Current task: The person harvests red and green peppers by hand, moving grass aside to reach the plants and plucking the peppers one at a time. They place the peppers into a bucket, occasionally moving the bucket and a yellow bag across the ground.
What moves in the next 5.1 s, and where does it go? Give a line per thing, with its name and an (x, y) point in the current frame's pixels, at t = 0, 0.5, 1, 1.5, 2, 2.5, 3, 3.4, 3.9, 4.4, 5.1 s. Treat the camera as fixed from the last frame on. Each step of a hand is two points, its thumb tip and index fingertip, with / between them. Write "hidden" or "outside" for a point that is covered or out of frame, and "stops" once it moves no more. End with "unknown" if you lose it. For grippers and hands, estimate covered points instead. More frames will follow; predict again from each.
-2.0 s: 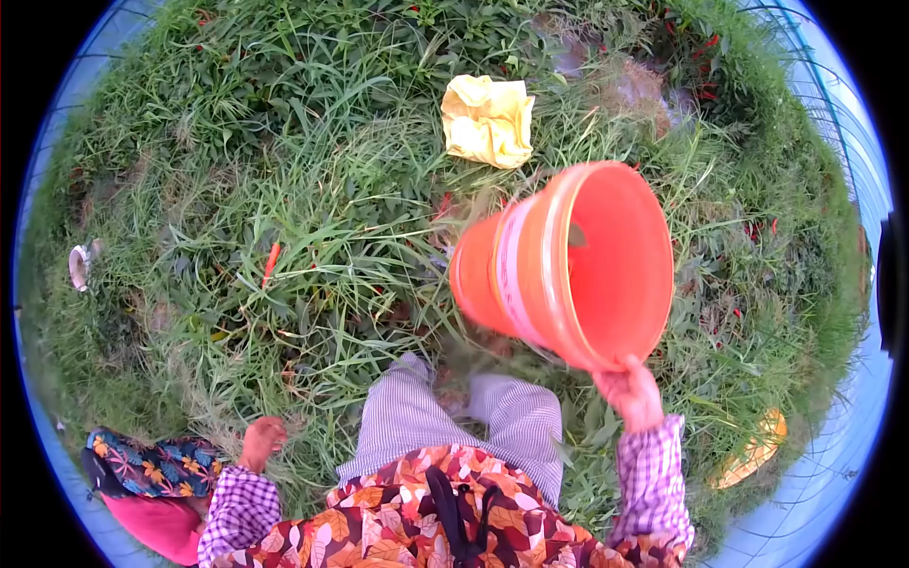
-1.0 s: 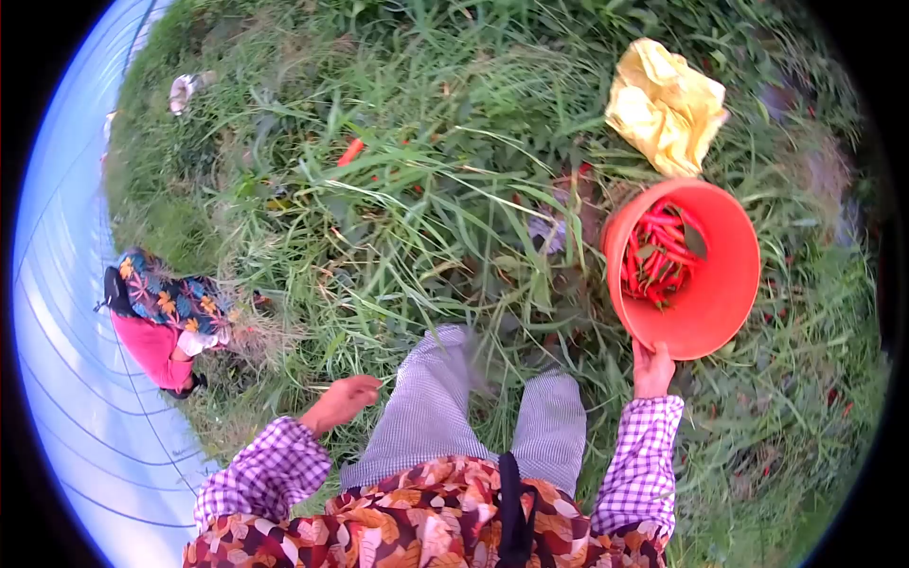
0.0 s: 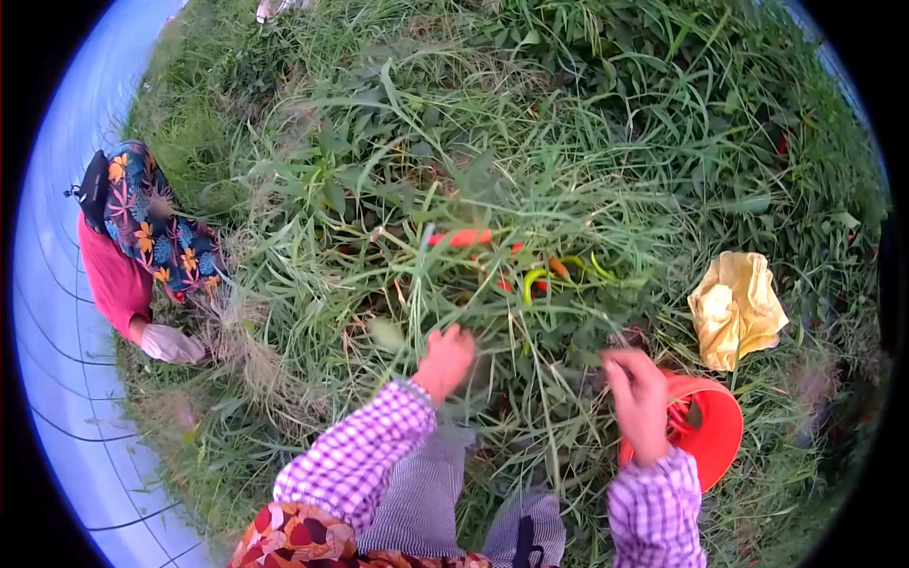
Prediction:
long red pepper: (462, 239) (469, 249) (570, 284) (670, 322) hidden hidden hidden hidden hidden hidden hidden
long curved red pepper: hidden hidden hidden hidden (543, 297) (543, 297) (535, 295) (541, 304) (582, 343) hidden hidden
left hand: (457, 359)/(463, 340) (452, 368)/(453, 349) (519, 340)/(500, 280) (511, 316)/(509, 315) (480, 323)/(484, 315) (475, 341)/(479, 328) (473, 343)/(479, 333) (480, 348)/(476, 338) (481, 337)/(471, 331) (474, 351)/(467, 346) (475, 355)/(466, 348)
right hand: (610, 365)/(609, 360) (500, 253)/(501, 244) (525, 298)/(534, 298) (610, 330)/(615, 330) (683, 471)/(694, 466) (550, 333)/(555, 329) (549, 325)/(548, 322) (550, 334)/(553, 332) (604, 404)/(601, 403) (689, 436)/(697, 420) (501, 385)/(499, 354)

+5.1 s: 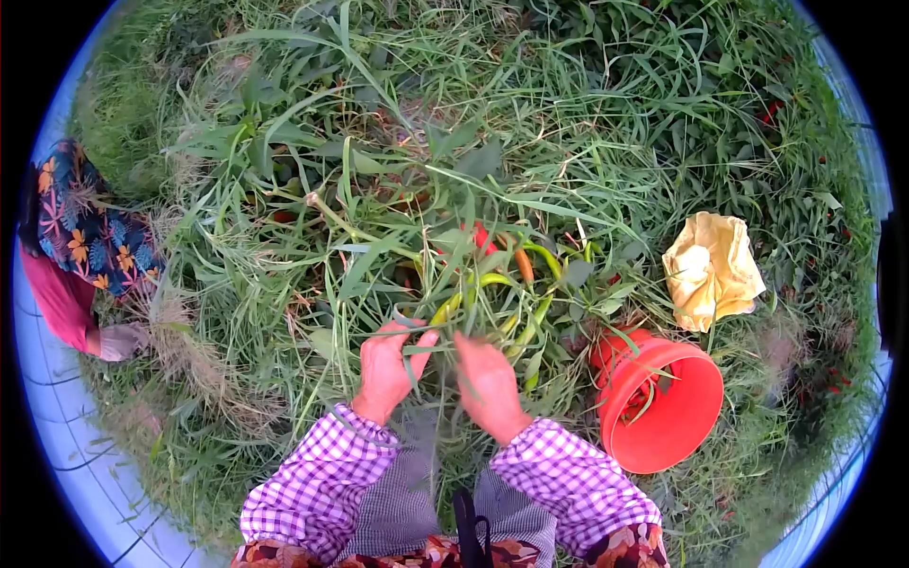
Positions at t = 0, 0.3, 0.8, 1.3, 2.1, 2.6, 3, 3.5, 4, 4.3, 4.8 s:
red pepper: hidden hidden hidden hidden hidden hidden (539, 290) (539, 290) (537, 314) (562, 350) hidden
left hand: (432, 337)/(422, 327) (432, 341)/(406, 319) (414, 339)/(404, 320) (410, 335)/(400, 318) (408, 335)/(400, 319) (410, 331)/(401, 314) (416, 331)/(405, 314) (412, 338)/(404, 318) (411, 338)/(400, 320) (414, 344)/(403, 328) (408, 344)/(399, 328)
right hand: (465, 369)/(461, 333) (438, 393)/(429, 367) (529, 334)/(529, 331) (526, 355)/(523, 350) (511, 277)/(513, 275) (533, 264)/(531, 267) (542, 277)/(547, 272) (562, 315)/(564, 308) (546, 312)/(551, 298) (561, 335)/(558, 320) (576, 371)/(585, 344)

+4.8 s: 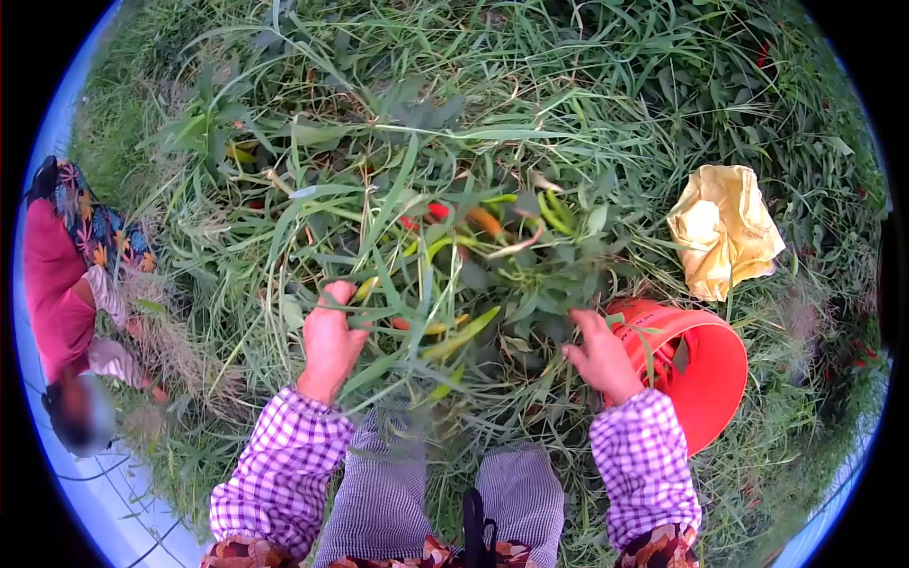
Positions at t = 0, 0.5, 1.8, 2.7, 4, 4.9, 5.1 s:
left hand: (365, 313)/(353, 296) (358, 319)/(349, 301) (470, 358)/(475, 343) (472, 355)/(479, 340) (462, 381)/(471, 363) (479, 371)/(494, 344) (445, 374)/(441, 325)
right hand: (568, 343)/(577, 309) (544, 249)/(553, 226) (539, 255)/(532, 248) (518, 251)/(522, 257) (473, 280)/(460, 254) (701, 390)/(711, 368) (640, 383)/(650, 359)

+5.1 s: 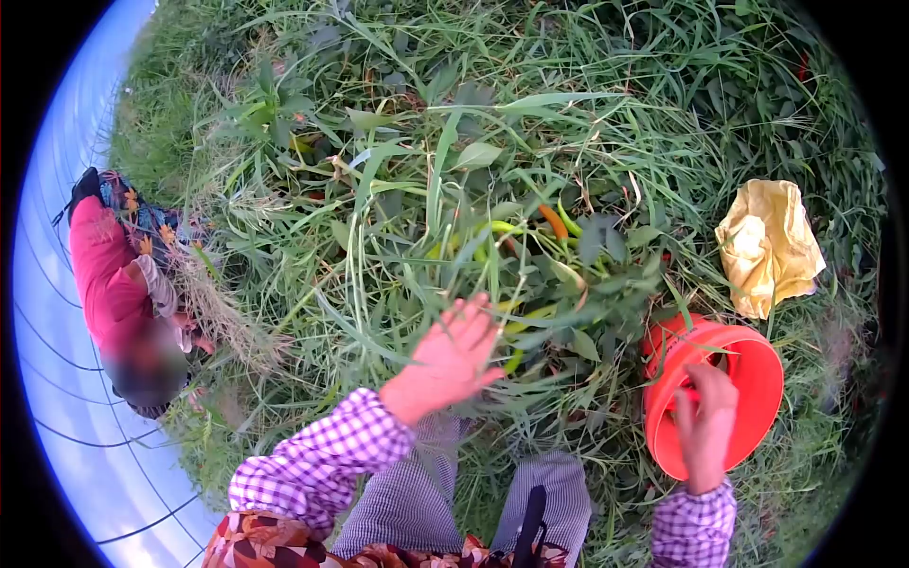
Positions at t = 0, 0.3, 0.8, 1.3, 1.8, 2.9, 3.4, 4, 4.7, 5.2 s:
red pepper: (462, 238) (462, 238) (491, 231) (493, 270) (503, 294) hidden hidden hidden hidden hidden
left hand: (497, 372)/(497, 324) (404, 358)/(409, 340) (361, 353)/(365, 344) (349, 360)/(356, 348) (348, 363)/(351, 351) (344, 349)/(351, 337) (341, 350)/(352, 339) (499, 390)/(507, 375) (535, 375)/(522, 350) (520, 382)/(516, 357)
right hand: (681, 393)/(693, 370) (530, 345)/(527, 328) (488, 262)/(491, 244) (497, 281)/(510, 275) (522, 327)/(529, 311) (679, 281)/(695, 258) (561, 346)/(595, 324) (530, 367)/(578, 342) (547, 410)/(560, 381) (524, 289)/(526, 278)

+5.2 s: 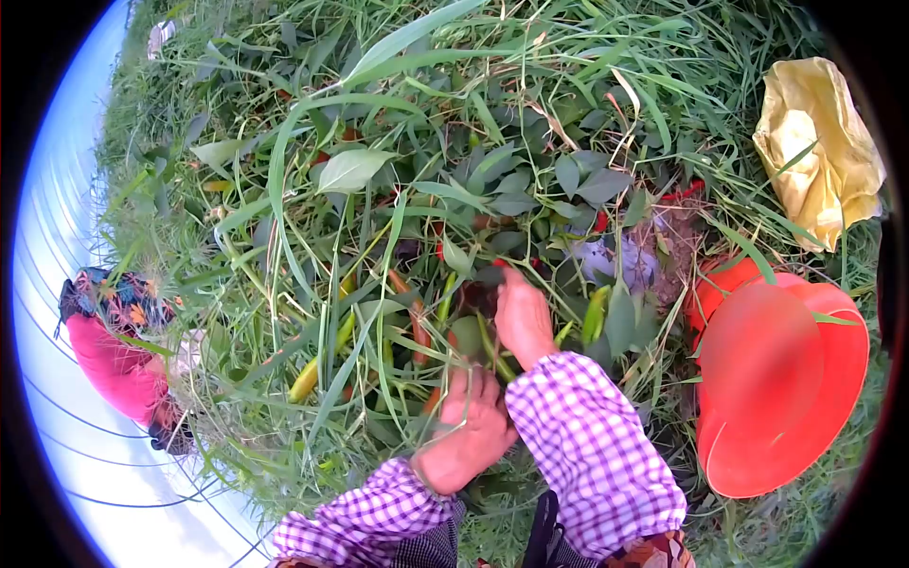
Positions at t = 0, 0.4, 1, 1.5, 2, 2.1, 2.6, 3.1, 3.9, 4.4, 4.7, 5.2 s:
red pepper: (501, 264) (485, 270) (638, 363) hidden hidden hidden hidden hidden hidden hidden hidden hidden
red pepper: hidden hidden hidden hidden hidden hidden hidden hidden (477, 275) (649, 322) (773, 353) hidden
left hand: (516, 425)/(506, 390) (505, 439)/(499, 400) (496, 449)/(479, 410) (495, 449)/(469, 417) (488, 462)/(470, 422) (489, 459)/(469, 422) (489, 460)/(469, 420) (487, 455)/(468, 419) (488, 453)/(468, 420) (489, 453)/(472, 415) (489, 456)/(471, 422) (475, 463)/(466, 427)
right hand: (502, 288)/(503, 270) (477, 273)/(487, 263) (551, 264)/(555, 274) (866, 338)/(862, 327) (498, 302)/(491, 296) (489, 279)/(483, 271) (457, 272)/(450, 270) (476, 291)/(481, 289) (464, 343)/(467, 330) (711, 306)/(697, 262) (786, 400)/(808, 367) (490, 313)/(488, 311)

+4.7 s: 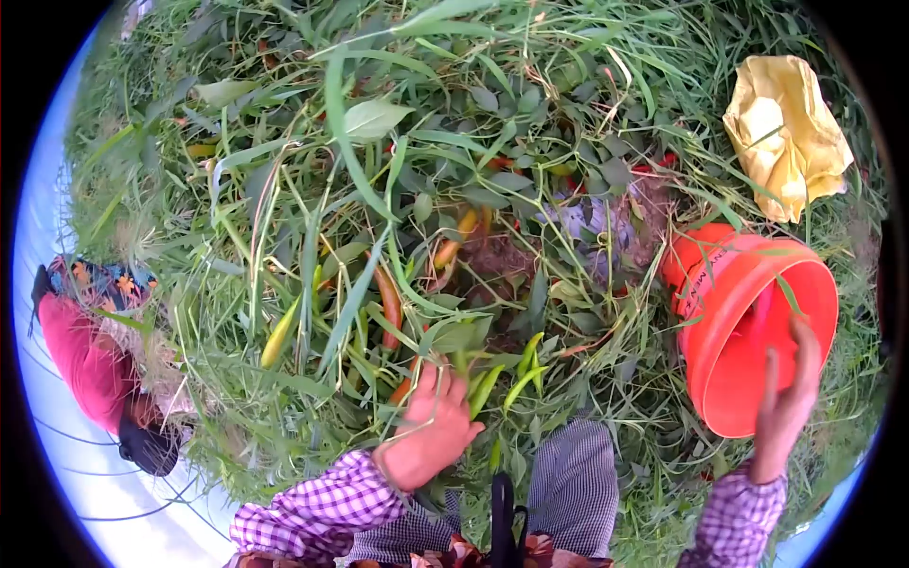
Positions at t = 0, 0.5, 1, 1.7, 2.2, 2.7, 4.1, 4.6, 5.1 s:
left hand: (478, 430)/(456, 394) (463, 439)/(451, 401) (449, 434)/(447, 406) (454, 437)/(451, 409) (443, 447)/(441, 413) (446, 442)/(441, 409) (475, 435)/(450, 404) (467, 400)/(482, 382) (443, 393)/(469, 368)
right hand: (779, 351)/(797, 318) (468, 284)/(466, 282) (479, 261)/(478, 260) (436, 296)/(448, 262) (422, 267)/(422, 254) (429, 279)/(439, 276) (528, 283)/(552, 242) (415, 198)/(427, 195) (400, 146)/(409, 132)

